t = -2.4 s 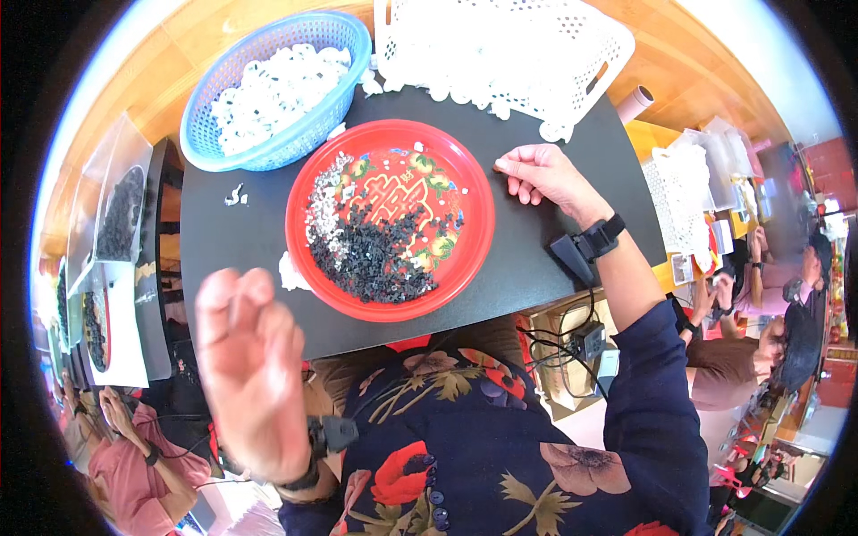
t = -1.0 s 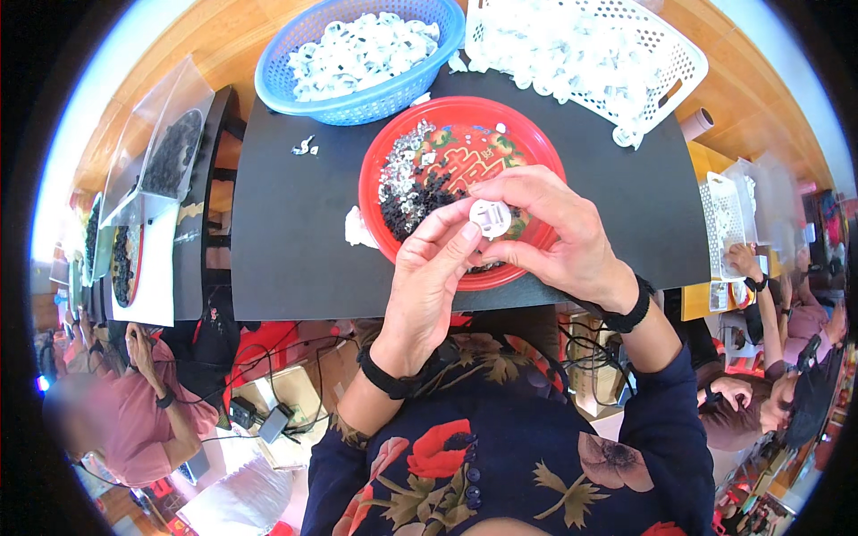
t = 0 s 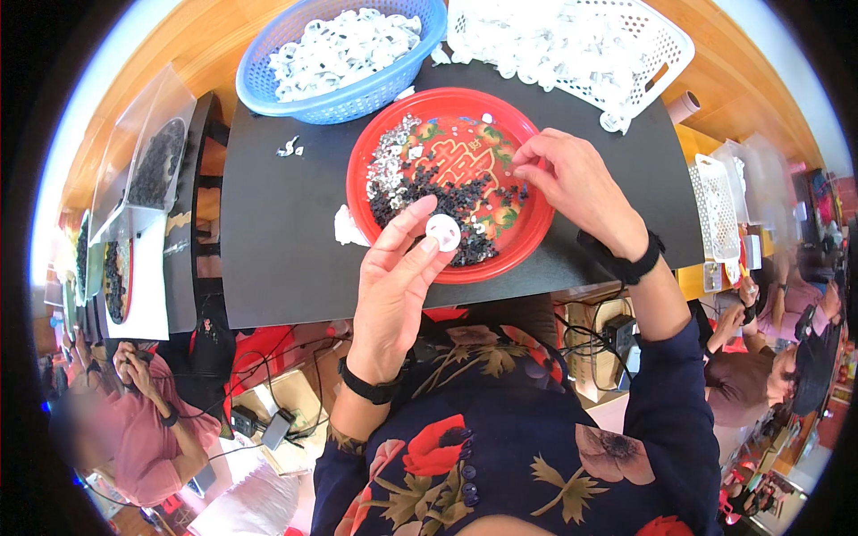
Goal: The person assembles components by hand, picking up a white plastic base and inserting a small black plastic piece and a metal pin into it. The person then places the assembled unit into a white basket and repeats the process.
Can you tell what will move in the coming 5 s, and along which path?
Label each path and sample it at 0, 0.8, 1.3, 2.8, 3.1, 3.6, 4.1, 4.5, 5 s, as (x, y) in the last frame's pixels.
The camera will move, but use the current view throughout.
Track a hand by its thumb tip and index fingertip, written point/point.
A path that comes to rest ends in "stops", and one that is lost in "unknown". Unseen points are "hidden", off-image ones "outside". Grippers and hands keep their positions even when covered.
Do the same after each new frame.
round white plastic base: (442, 233) (452, 234) (467, 232) (461, 217) (459, 216) (456, 215) (451, 222) (414, 228) (412, 230)
small metal pin: hidden (472, 143) (474, 204) hidden (463, 218) (461, 217) (454, 225) (420, 230) hidden
left hand: (430, 240)/(426, 201) (438, 237)/(447, 209) (449, 217)/(461, 206) (454, 232)/(444, 182) (445, 231)/(439, 181) (441, 226)/(450, 180) (439, 222)/(447, 189) (403, 232)/(412, 201) (405, 228)/(412, 200)
right hand: (520, 172)/(519, 162) (479, 142)/(480, 139) (483, 206)/(482, 197) (483, 231)/(476, 219) (475, 243)/(473, 207) (468, 231)/(470, 202) (471, 239)/(465, 208) (501, 202)/(497, 184) (429, 159)/(434, 159)

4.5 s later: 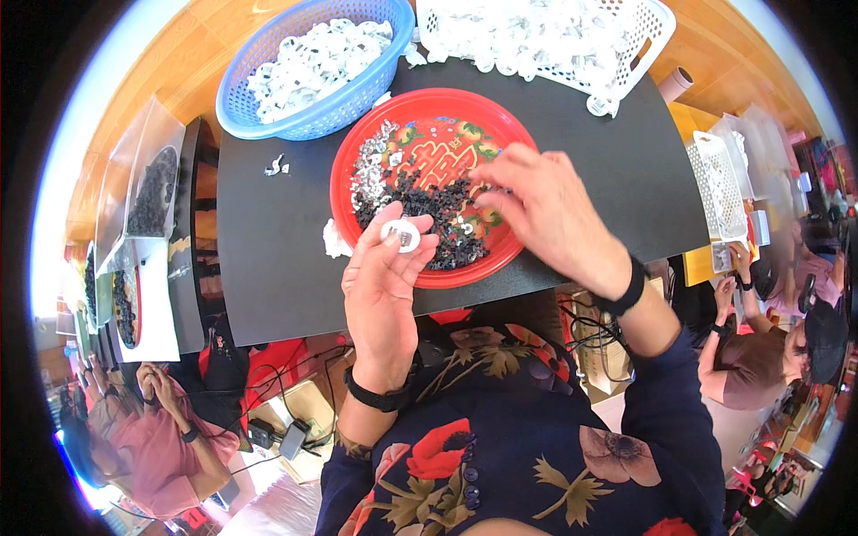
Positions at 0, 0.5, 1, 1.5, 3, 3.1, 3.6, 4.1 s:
round white plastic base: (399, 236) (398, 238) (402, 239) (413, 258) (474, 244) (478, 245) (455, 241) (442, 244)
small black plastic piece: hidden hidden (401, 194) hidden (509, 230) (498, 231) (453, 247) hidden
left hand: (387, 242)/(396, 208) (389, 237)/(396, 208) (382, 225)/(402, 210) (388, 247)/(404, 211) (479, 238)/(491, 218) (463, 232)/(482, 210) (426, 240)/(454, 204) (434, 263)/(437, 218)
right hand: (485, 201)/(479, 182) (412, 163)/(418, 163) (413, 205)/(415, 191) (428, 255)/(417, 237) (525, 242)/(532, 228) (513, 237)/(521, 225) (468, 255)/(477, 246) (452, 269)/(459, 253)

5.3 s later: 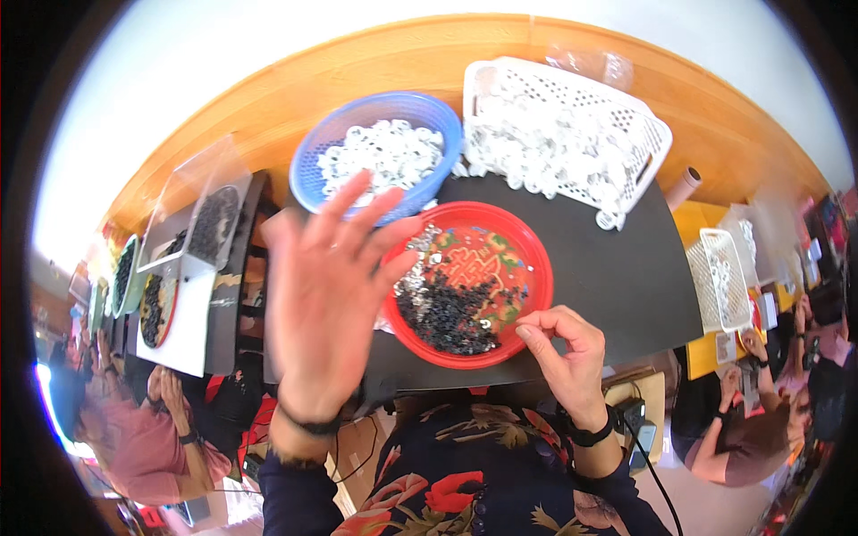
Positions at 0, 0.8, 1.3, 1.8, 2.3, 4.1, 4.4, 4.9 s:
crumpled white tissue: (383, 323) (383, 323) (383, 323) (383, 323) (379, 318) (329, 336) (389, 398) hidden
left hand: (281, 200)/(365, 175) outside/(400, 393) outside/(337, 525) unknown
right hand: (523, 330)/(523, 324) (624, 259)/(623, 257) (524, 198)/(517, 189) (431, 225)/(440, 212) (457, 181)/(465, 166) (480, 287)/(467, 227) (389, 399)/(353, 347) (538, 522)/(500, 528)

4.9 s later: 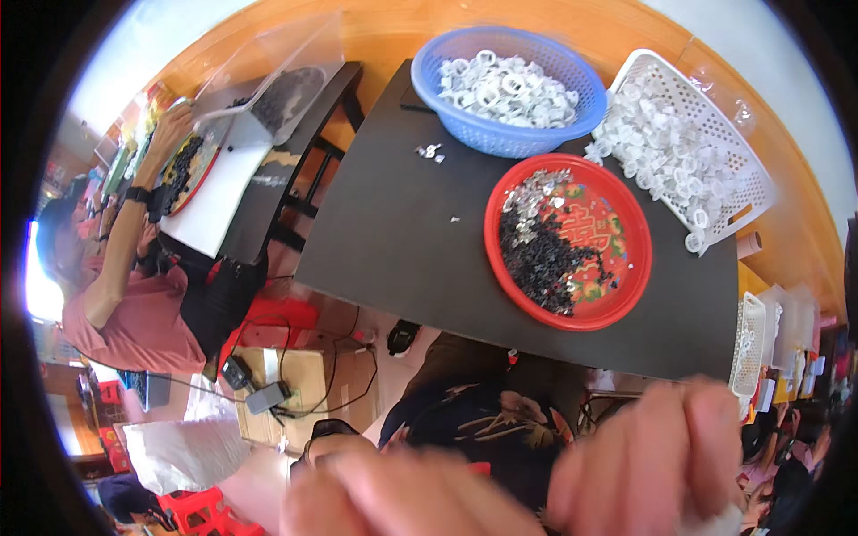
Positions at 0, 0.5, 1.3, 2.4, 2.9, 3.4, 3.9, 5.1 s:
left hand: (437, 521)/(438, 505) outside (375, 526)/(413, 487) (641, 467)/(639, 361) (655, 494)/(670, 390) outside outside (429, 238)/(428, 222)
right hand: (747, 488)/(704, 505) outside/(581, 512) outside (748, 413)/(740, 280) (779, 412)/(780, 302) (775, 395)/(767, 296) (761, 333)/(752, 282) (633, 281)/(642, 267)

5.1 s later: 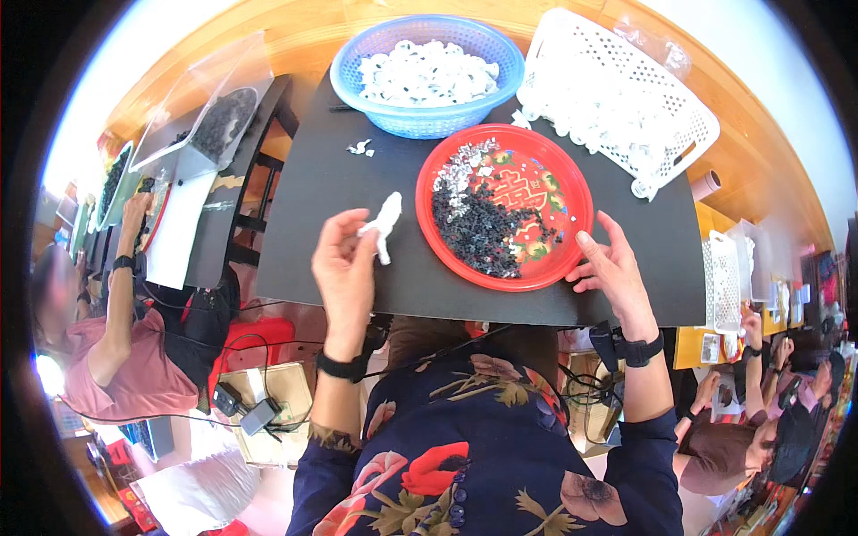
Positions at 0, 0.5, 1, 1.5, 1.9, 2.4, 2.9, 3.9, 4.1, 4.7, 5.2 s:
red round tray of small parts: (504, 208) (502, 209) (491, 213) (491, 213) (490, 229) (480, 218) (474, 220) (494, 214) stops
crumpled white tissue: (383, 225) (397, 212) (383, 209) stops
left hand: (373, 229)/(368, 214) (403, 231)/(412, 212) (406, 228)/(397, 204) (415, 221)/(399, 216) (406, 225)/(387, 193) (408, 232)/(390, 201) (383, 237)/(380, 228) (370, 222)/(352, 193) (356, 157)/(346, 118) (374, 143)/(376, 129) (375, 151)/(379, 134)
right hand: (583, 234)/(592, 219) (579, 241)/(575, 227) (600, 243)/(601, 234) (605, 260)/(609, 255) (615, 262)/(616, 259) (622, 265)/(622, 264) (614, 270)/(616, 267) (598, 275)/(604, 269) (596, 274)/(602, 265) (512, 127)/(507, 112) (494, 55)/(470, 60)

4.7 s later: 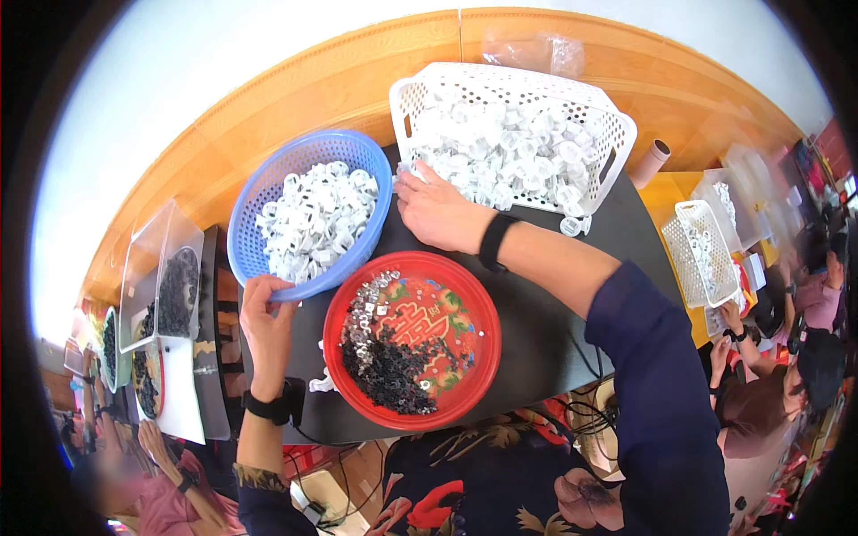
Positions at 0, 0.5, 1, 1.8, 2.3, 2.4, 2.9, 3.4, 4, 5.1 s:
round white plastic base: hidden hidden hidden hidden (511, 326) (511, 326) (508, 336) (537, 339) (458, 379) (433, 380)
left hand: (292, 299)/(288, 288) (297, 307)/(292, 293) (321, 289)/(311, 274) (396, 422)/(359, 377) (391, 399)/(359, 366) (382, 396)/(350, 369) (438, 405)/(423, 368) (439, 398)/(432, 370) (443, 393)/(434, 352) (407, 384)/(426, 358)
right hand: (414, 221)/(406, 203) (367, 152)/(353, 161) (460, 241)/(450, 227) (520, 227)/(502, 201) (539, 254)/(542, 239) (523, 294)/(538, 269) (512, 330)/(509, 316) (543, 336)/(546, 309) (458, 397)/(442, 363) (432, 402)/(400, 364)

